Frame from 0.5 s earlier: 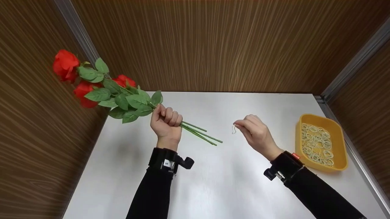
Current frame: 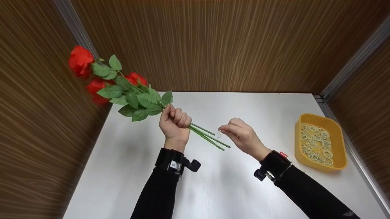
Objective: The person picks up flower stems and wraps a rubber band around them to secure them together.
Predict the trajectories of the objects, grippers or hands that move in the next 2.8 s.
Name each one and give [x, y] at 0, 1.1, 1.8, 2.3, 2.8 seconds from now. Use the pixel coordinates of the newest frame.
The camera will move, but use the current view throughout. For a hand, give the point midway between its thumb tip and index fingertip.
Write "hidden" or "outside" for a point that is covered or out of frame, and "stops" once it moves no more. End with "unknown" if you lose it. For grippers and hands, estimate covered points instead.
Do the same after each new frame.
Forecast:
bunch of red roses: [140, 101] [153, 98] [156, 98] [157, 97] [173, 91]
pale rubber band: [219, 134] [209, 134] [206, 131] [208, 132] [215, 129]
left hand: [175, 110] [186, 112] [190, 114] [190, 116] [199, 118]
right hand: [224, 129] [213, 130] [212, 127] [220, 123] [234, 113]

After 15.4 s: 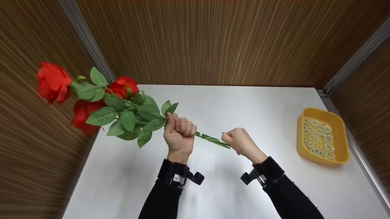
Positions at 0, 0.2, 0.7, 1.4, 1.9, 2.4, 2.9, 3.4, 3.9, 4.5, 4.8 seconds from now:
bunch of red roses: [131, 116] [131, 116] [132, 116] [144, 111] [149, 109] [150, 109] [151, 108] [156, 107] [158, 106] [161, 104] [165, 103]
pale rubber band: [208, 137] [209, 138] [208, 139] [211, 142] [208, 142] [209, 144] [206, 146] [207, 150] [206, 150] [201, 153] [197, 152]
right hand: [233, 137] [232, 138] [227, 141] [222, 139] [218, 134] [219, 137] [217, 144] [216, 150] [214, 152] [216, 150] [220, 147]

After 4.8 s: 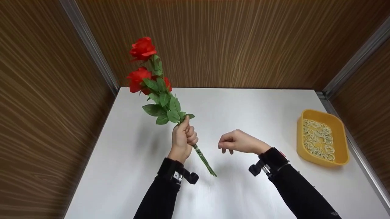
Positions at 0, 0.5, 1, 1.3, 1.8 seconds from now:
bunch of red roses: [167, 102] [178, 102] [186, 108] [189, 109] hidden
pale rubber band: [199, 151] [193, 152] [188, 151] [189, 150] hidden
left hand: [189, 123] [195, 123] stops
right hand: [222, 146] [228, 144] [231, 145] [232, 145] unknown

